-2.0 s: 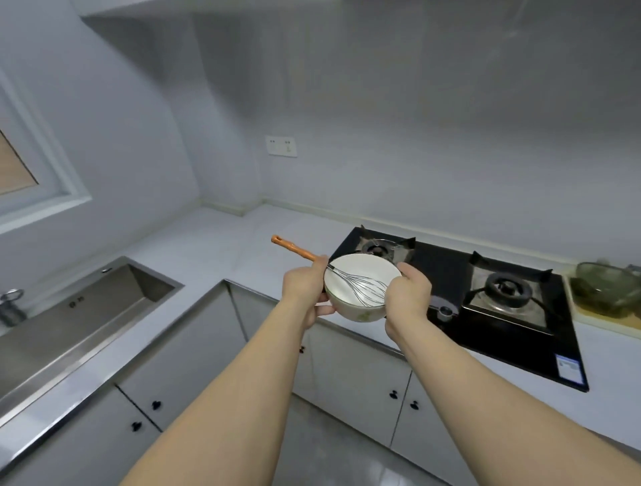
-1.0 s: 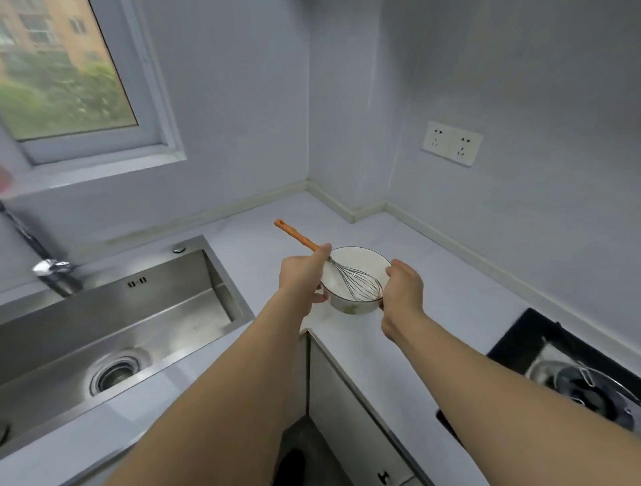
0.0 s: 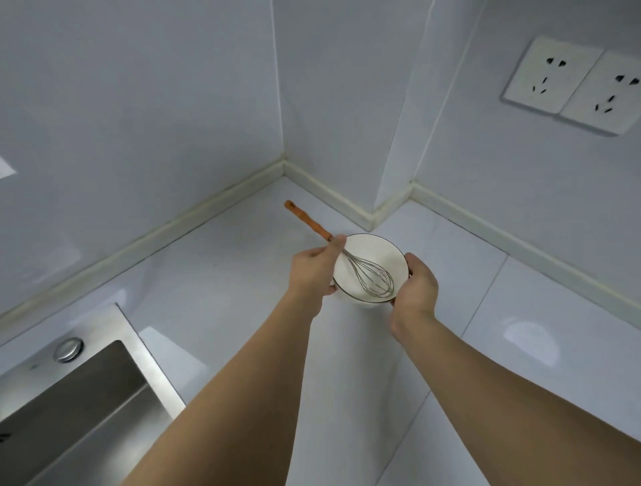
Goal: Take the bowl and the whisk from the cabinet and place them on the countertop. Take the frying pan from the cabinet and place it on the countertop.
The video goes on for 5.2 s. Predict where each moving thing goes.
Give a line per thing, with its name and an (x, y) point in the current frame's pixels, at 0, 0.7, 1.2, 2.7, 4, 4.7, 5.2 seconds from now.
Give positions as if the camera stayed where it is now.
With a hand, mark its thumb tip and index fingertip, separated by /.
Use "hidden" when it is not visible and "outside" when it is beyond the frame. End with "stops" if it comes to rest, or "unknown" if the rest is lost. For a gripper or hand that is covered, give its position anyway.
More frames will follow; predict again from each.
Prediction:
white ceramic bowl: (370, 269) (363, 259) (362, 259) outside hidden hidden hidden
wire whisk with orange handle: (342, 251) (337, 237) (337, 236) outside hidden hidden hidden

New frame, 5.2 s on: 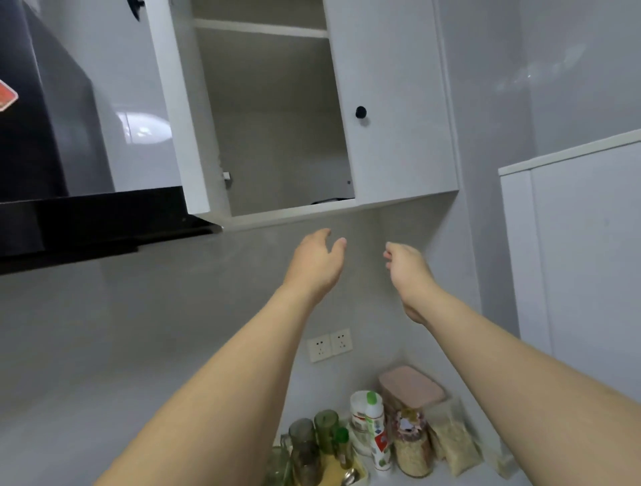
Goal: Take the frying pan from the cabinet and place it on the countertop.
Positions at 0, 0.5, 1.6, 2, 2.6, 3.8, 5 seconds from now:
flat black frying pan: (330, 200) (330, 200) (330, 200) (319, 187) (316, 185) (306, 184) (274, 135)
left hand: (340, 238)/(326, 228) (306, 199)/(308, 189) (295, 195)/(293, 199) (285, 187)/(288, 185) (299, 182)/(304, 186) (294, 183)/(297, 176) (273, 150)/(269, 146)
right hand: (388, 246)/(378, 247) (353, 177)/(346, 160) (331, 189)/(332, 193) (321, 170)/(321, 174) (321, 160)/(319, 163) (316, 181)/(314, 177) (302, 167)/(297, 168)

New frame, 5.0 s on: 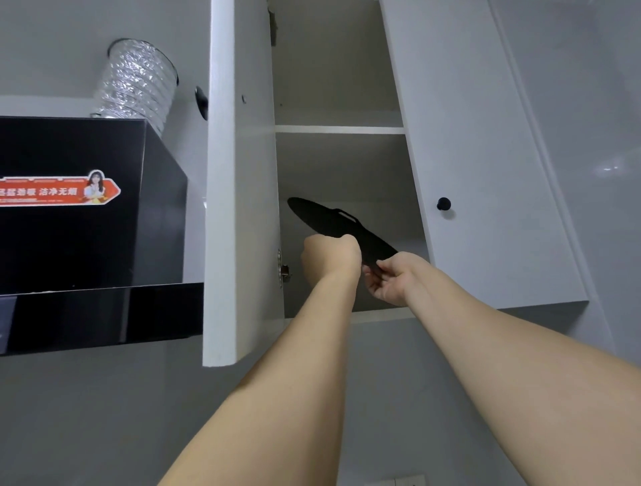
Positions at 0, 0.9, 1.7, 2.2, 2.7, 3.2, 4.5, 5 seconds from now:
flat black frying pan: (343, 233) (339, 176) outside hidden hidden hidden hidden hidden
left hand: (340, 249)/(336, 245) (338, 221)/(333, 215) (267, 49)/(283, 1) unknown
right hand: (373, 268)/(367, 269) (371, 247)/(365, 245) (403, 94)/(387, 68) unknown

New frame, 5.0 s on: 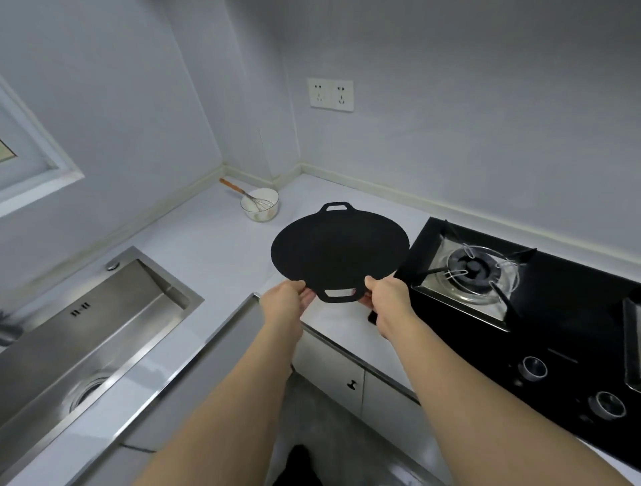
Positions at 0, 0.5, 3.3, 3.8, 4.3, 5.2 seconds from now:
flat black frying pan: (340, 251) (319, 219) hidden (312, 224) stops
left hand: (302, 287)/(302, 282) (281, 236)/(281, 233) unknown
right hand: (366, 281)/(364, 277) (330, 235)/(327, 233) unknown

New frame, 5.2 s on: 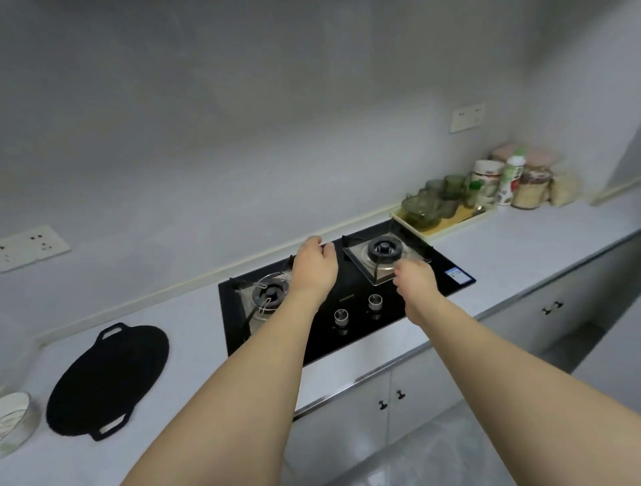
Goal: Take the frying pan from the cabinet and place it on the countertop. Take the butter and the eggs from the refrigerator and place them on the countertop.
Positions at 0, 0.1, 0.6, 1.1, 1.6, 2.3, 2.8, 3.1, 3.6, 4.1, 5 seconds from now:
left hand: (327, 241)/(321, 238) (368, 225)/(357, 219) (625, 101)/(587, 100) outside outside outside outside outside outside outside outside
right hand: (397, 265)/(393, 263) (437, 253)/(432, 251) outside outside outside outside outside outside outside outside outside

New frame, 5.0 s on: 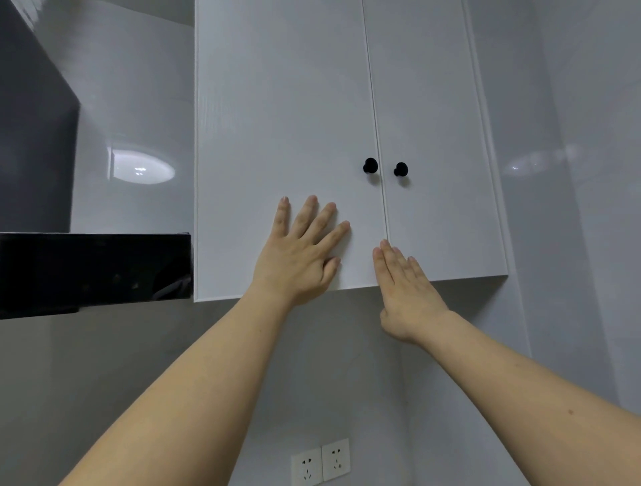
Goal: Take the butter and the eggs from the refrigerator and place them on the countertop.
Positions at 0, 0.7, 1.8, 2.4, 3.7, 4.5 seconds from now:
white cabinet door with black knob: (286, 140) (251, 269) stops
left hand: (335, 257)/(337, 223) (442, 294)/(417, 234) outside outside outside unknown
right hand: (389, 301)/(380, 244) (546, 300)/(514, 230) outside outside outside unknown

